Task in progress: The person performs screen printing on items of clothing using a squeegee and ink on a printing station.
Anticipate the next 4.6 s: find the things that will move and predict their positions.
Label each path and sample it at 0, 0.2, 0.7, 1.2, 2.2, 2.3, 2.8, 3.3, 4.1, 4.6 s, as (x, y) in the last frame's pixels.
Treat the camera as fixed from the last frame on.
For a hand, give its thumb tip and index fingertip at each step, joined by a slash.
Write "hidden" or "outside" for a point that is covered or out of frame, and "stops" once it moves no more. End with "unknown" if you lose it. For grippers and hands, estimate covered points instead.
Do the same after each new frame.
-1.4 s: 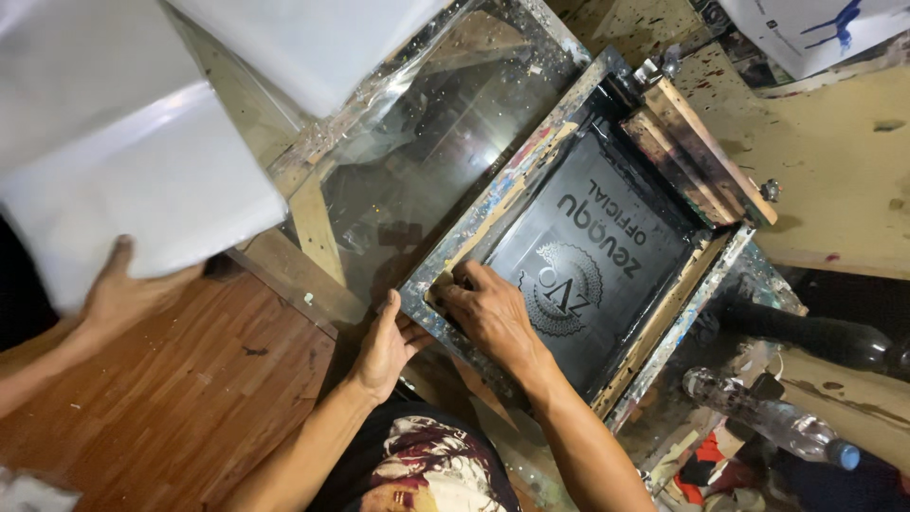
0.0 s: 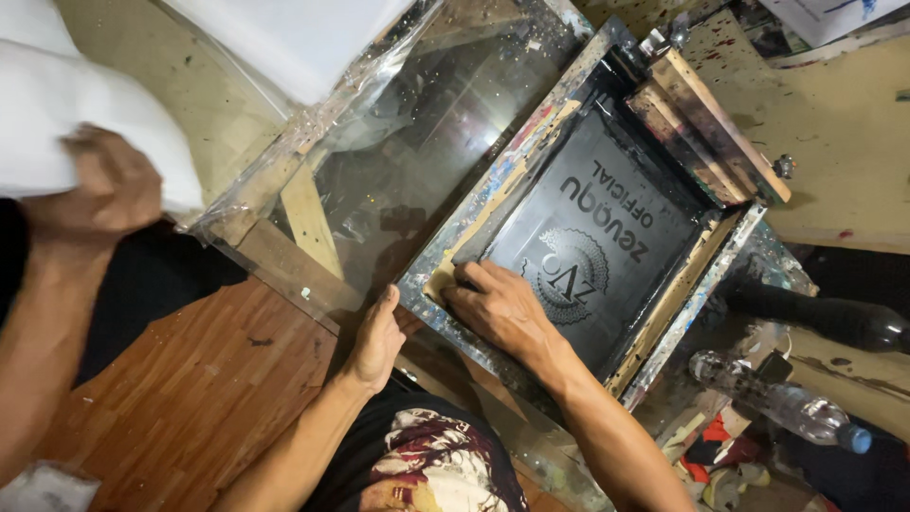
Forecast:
ink-stained strip of tan tape: (498, 202) (496, 202) (495, 208) (494, 205) (497, 202) (497, 204) (498, 201) (499, 201) (497, 204) (544, 188)
right hand: (454, 307)/(455, 307) (454, 306)/(458, 305) (526, 221)/(528, 196) (525, 187)/(523, 170) (455, 299)/(448, 288) (452, 299)/(448, 287) (452, 290)/(453, 287) (458, 285)/(460, 281) (477, 278)/(472, 271) (564, 249)/(569, 234)

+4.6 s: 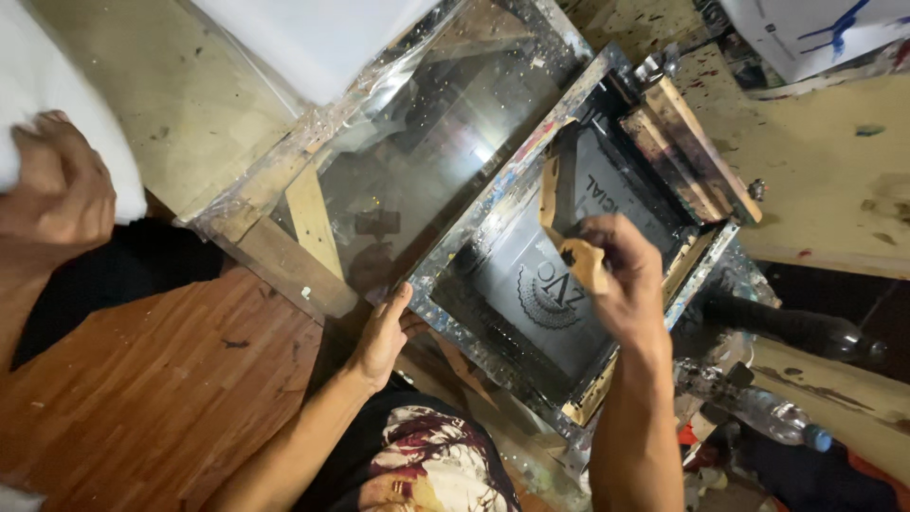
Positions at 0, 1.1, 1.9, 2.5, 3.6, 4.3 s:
ink-stained strip of tan tape: (550, 199) (505, 211) (507, 211) (512, 204) (557, 185) (521, 204)
right hand: (570, 258)/(575, 244) (470, 328)/(471, 313) (457, 313)/(462, 294) (445, 309)/(457, 303) (543, 256)/(541, 246) (485, 308)/(490, 299)

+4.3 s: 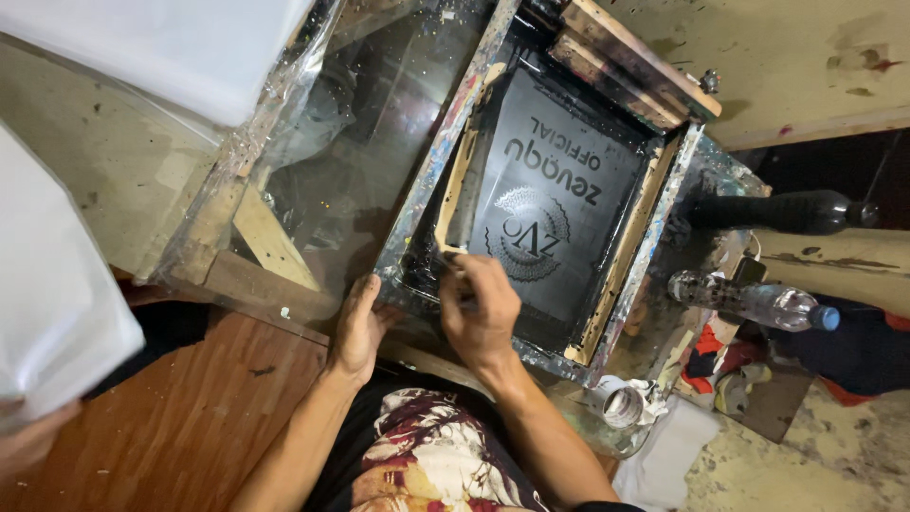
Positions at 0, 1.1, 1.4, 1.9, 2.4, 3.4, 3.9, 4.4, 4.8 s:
ink-stained strip of tan tape: (461, 168) (451, 188) (451, 188) (451, 188) (451, 188) (494, 165) (484, 191) (452, 199) (444, 189)
small clear plastic cup: (621, 405) (621, 405) (613, 395) (573, 403) (572, 395) stops
left hand: (377, 280)/(381, 287) (365, 275)/(381, 275) (365, 274)/(375, 283) (369, 278)/(379, 279) (377, 278)/(378, 283) (446, 164)/(447, 140) (465, 94)/(474, 107) (475, 93)/(455, 110) (482, 86)/(481, 100)
right hand: (452, 282)/(452, 272) (565, 341)/(583, 335) (609, 409)/(630, 394) (582, 418)/(618, 404) (447, 306)/(459, 290) (532, 267)/(550, 253) (509, 301)/(522, 292) (456, 310)/(453, 289) (474, 244)/(471, 214)

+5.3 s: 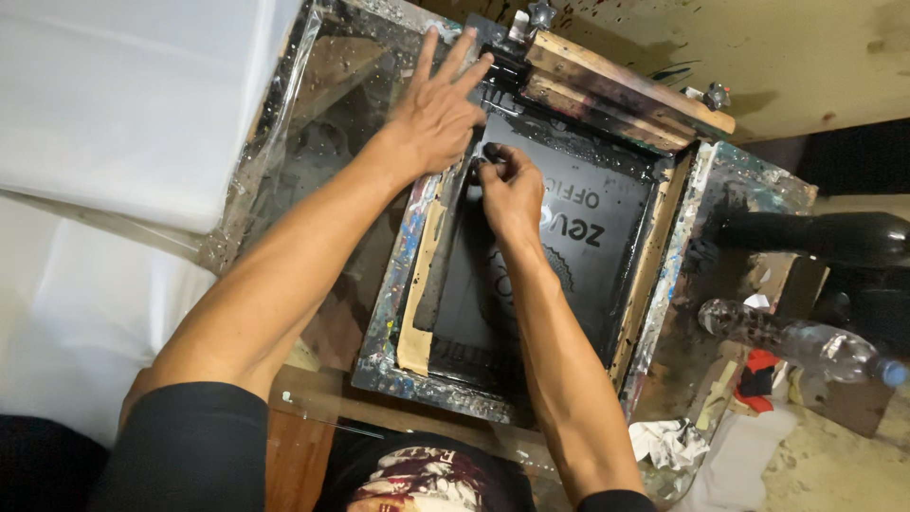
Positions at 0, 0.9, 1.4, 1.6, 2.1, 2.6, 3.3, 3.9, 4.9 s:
ink-stained strip of tan tape: (429, 256) (450, 253) (457, 258) (440, 256) (452, 258) (432, 259) (445, 261) (438, 262) (654, 367)
left hand: (460, 136)/(476, 137) (475, 129)/(453, 144) (474, 128)/(461, 142) (468, 133)/(483, 144) (468, 136)/(447, 146) (467, 133)/(468, 149) (464, 146)/(454, 149) (462, 142)/(454, 142) (470, 162)/(479, 166)
right hand: (489, 174)/(489, 156) (470, 148)/(487, 167) (482, 157)/(479, 159) (477, 156)/(479, 155) (472, 153)/(483, 159) (468, 168)/(474, 166) (464, 164)/(470, 159) (460, 190)/(459, 189) (681, 382)/(712, 375)

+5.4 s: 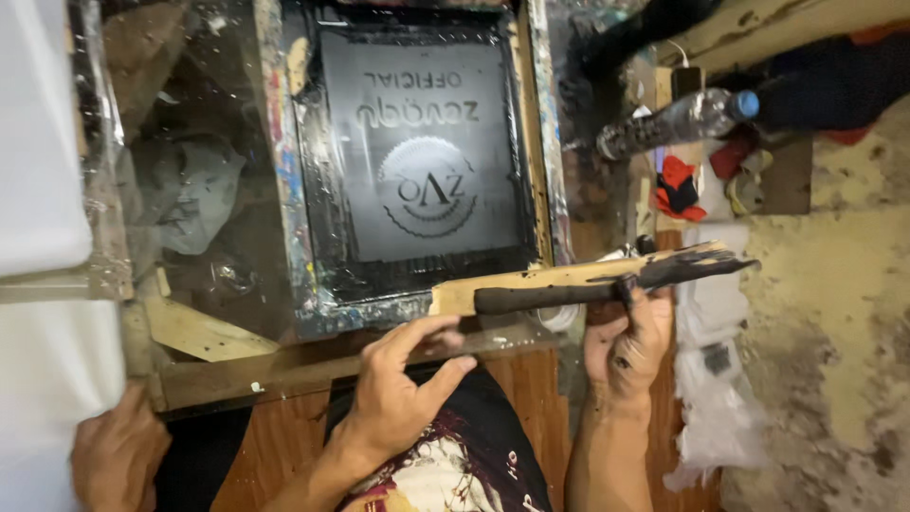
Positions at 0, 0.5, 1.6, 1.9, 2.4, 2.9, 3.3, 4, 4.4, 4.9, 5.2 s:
ink-stained strip of tan tape: (590, 282) (554, 348) (658, 389) (674, 333) hidden hidden hidden hidden hidden hidden hidden
crumpled white rag: (619, 276) (619, 276) (619, 276) (619, 276) (619, 276) (619, 276) (619, 276) (598, 271) (609, 285) stops
left hand: (471, 368)/(459, 331) (511, 392)/(521, 356) (624, 387)/(618, 378) (634, 394)/(621, 391) (539, 424)/(528, 415) (539, 418)/(527, 409) (502, 420)/(492, 410) (387, 350)/(373, 331) (387, 323)/(373, 343) (392, 333)/(380, 357) (393, 333)/(383, 363)
right hand: (632, 291)/(654, 266) (520, 389)/(540, 353) (651, 398)/(661, 392) (677, 343)/(682, 338) (564, 237)/(565, 230) (611, 248)/(603, 235) (657, 305)/(664, 280) (613, 295)/(626, 274) (594, 213)/(611, 186) (432, 9)/outside (458, 22)/outside

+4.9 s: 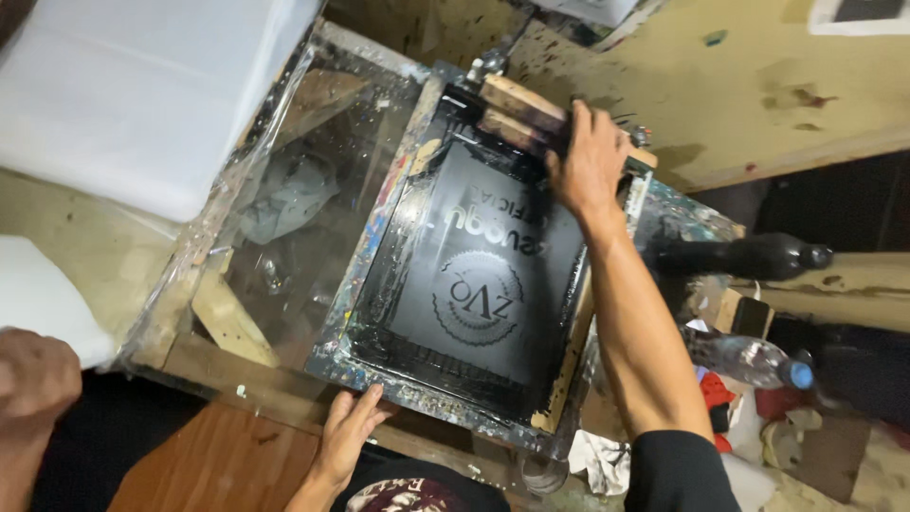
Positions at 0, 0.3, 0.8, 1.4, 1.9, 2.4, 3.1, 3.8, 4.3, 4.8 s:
paint-splattered screen printing frame: (481, 256) (474, 264) (487, 259) (474, 257) (480, 257) (485, 251) (473, 255) (556, 211) (643, 203) (632, 196)
wooden squeegee: (557, 125) (566, 152) (499, 374) (544, 189) (521, 215) (479, 388) (535, 172) (641, 320) (760, 343) (851, 361)
small clear plastic cup: (542, 469) (542, 469) (542, 469) (542, 469) (542, 469) (542, 469) (542, 469) (542, 469) (549, 456) (574, 477)
left hand: (377, 400)/(353, 418) (377, 402)/(353, 425) (384, 411)/(355, 435) (390, 411)/(368, 441) (386, 411)/(365, 436) (388, 407)/(365, 433) (388, 411)/(354, 438) (458, 492)/(475, 416) (561, 487)/(543, 419) outside/(577, 447)
right hand: (549, 162)/(579, 110) (564, 182)/(576, 155) (501, 404)/(504, 364) (548, 221)/(546, 179) (525, 240)/(524, 204) (480, 404)/(482, 375) (539, 201)/(535, 161) (657, 392)/(724, 354) (734, 290)/(794, 294) (716, 306)/(766, 317)

